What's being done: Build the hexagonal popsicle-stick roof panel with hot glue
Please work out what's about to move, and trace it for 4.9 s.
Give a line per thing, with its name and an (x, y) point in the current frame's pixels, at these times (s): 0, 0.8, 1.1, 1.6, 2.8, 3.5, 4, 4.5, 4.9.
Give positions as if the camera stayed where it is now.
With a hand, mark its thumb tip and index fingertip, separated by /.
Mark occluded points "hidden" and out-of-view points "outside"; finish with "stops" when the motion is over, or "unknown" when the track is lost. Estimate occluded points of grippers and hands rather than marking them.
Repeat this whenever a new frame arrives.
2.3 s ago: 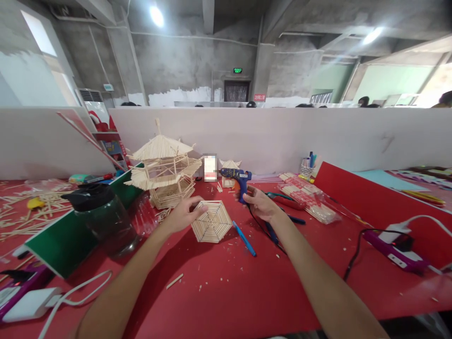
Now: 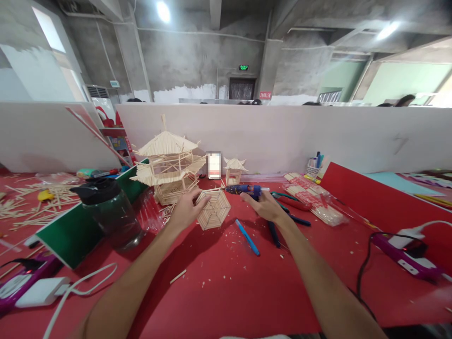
hexagonal wooden stick panel: (213, 209) (214, 211) (215, 211) (214, 210) hidden (199, 198) (201, 202) stops
blue hot glue gun: (247, 191) (237, 195) (240, 193) (246, 191) (253, 189) (247, 184) (234, 197) (234, 206) (234, 206)
right hand: (240, 195)/(248, 203) (232, 198)/(234, 204) (235, 197)/(233, 200) (240, 195)/(247, 204) (249, 189)/(247, 200) (243, 198)/(245, 195) (236, 207)/(239, 206) (209, 226)/(207, 218) (209, 226)/(207, 222)

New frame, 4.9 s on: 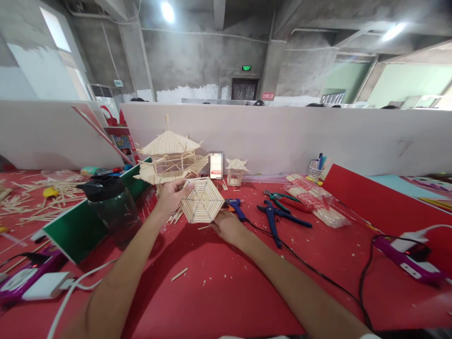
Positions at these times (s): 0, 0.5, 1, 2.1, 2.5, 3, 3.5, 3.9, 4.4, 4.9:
hexagonal wooden stick panel: (202, 201) (203, 201) (214, 216) (218, 218) (224, 214) (221, 221) (220, 221) (220, 218) stops
short wooden stick: (204, 228) (226, 206) (237, 192) (225, 194) (221, 193) (221, 199) (220, 199) hidden hidden hidden
left hand: (197, 185)/(197, 186) (198, 187)/(197, 188) (212, 197)/(211, 201) (217, 199)/(213, 206) (218, 197)/(218, 197) (219, 198)/(218, 201) (219, 199)/(218, 202) (210, 191)/(212, 199) (213, 198)/(212, 202) (213, 200)/(213, 204)
right hand: (211, 225)/(209, 221) (227, 207)/(224, 207) (237, 192)/(237, 193) (231, 195)/(227, 194) (226, 203)/(224, 196) (221, 207)/(218, 203) (220, 207)/(218, 203) (225, 204)/(224, 197) stops

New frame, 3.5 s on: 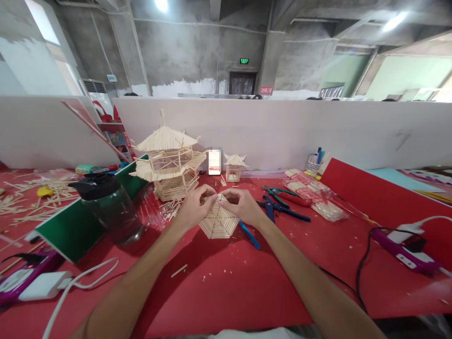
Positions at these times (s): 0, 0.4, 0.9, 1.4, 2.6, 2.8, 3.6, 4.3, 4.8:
hexagonal wooden stick panel: (218, 218) (219, 214) (220, 214) (221, 214) (226, 201) (231, 193) (222, 180) (214, 212) (210, 220)
left hand: (217, 195)/(216, 198) (208, 188)/(210, 196) (211, 194)/(211, 199) (211, 197)/(211, 200) (216, 203)/(215, 203) (220, 206)/(217, 206) (219, 197)/(214, 191) (214, 198)/(214, 191) (216, 203)/(219, 198)
right hand: (219, 203)/(217, 200) (223, 200)/(223, 193) (223, 200)/(223, 194) (223, 200)/(223, 197) (233, 191)/(234, 186) (240, 185)/(242, 181) (230, 190)/(231, 183) (220, 200)/(215, 196) (220, 202)/(219, 195)

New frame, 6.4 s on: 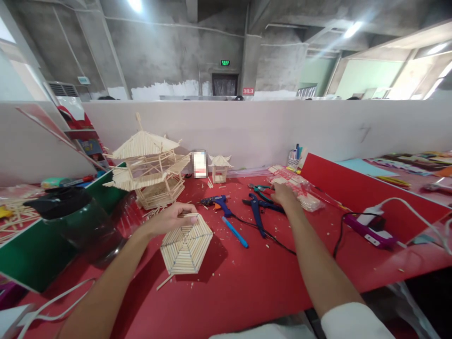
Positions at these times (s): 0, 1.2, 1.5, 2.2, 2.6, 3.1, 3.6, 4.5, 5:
hexagonal wooden stick panel: (186, 245) (183, 220) (177, 221) (179, 229) (179, 236) (181, 239) (182, 234) (193, 234) (194, 235)
red-handled cutting pliers: (271, 191) (220, 191) (211, 196) (203, 207) (203, 210) (204, 215) (231, 190) (204, 210) (204, 209)
left hand: (200, 220)/(195, 225) (181, 191)/(181, 202) (175, 186)/(178, 205) (181, 190)/(181, 206) (186, 194)/(182, 212) (188, 195)/(185, 214) (186, 191)/(187, 208) (184, 192)/(190, 206) (185, 193)/(192, 207)
right hand: (272, 194)/(271, 189) (220, 199)/(219, 188) (210, 205)/(206, 193) (209, 207)/(202, 205) (208, 214)/(205, 210) (210, 219)/(209, 215) (229, 192)/(227, 194) (194, 233)/(204, 220) (196, 231)/(207, 220)

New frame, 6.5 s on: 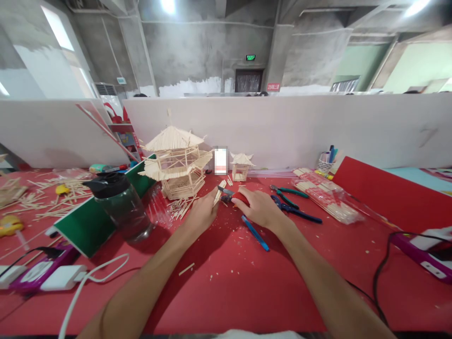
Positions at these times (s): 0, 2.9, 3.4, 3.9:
right hand: (234, 200)/(237, 199) (232, 194)/(236, 190) (235, 192)/(239, 188) (237, 194)/(240, 194)

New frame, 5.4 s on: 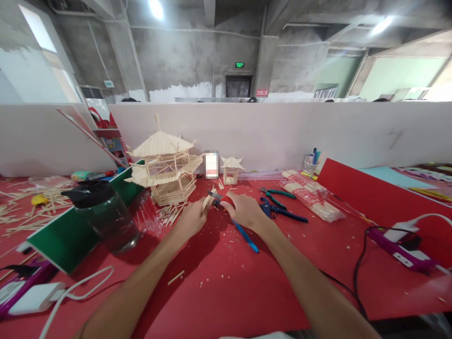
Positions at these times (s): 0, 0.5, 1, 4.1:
red-handled cutting pliers: (224, 200) (232, 192) (225, 198) (225, 194)
right hand: (222, 201)/(227, 202) (233, 196)/(240, 196) (223, 201)/(228, 200) (223, 197)/(228, 195)

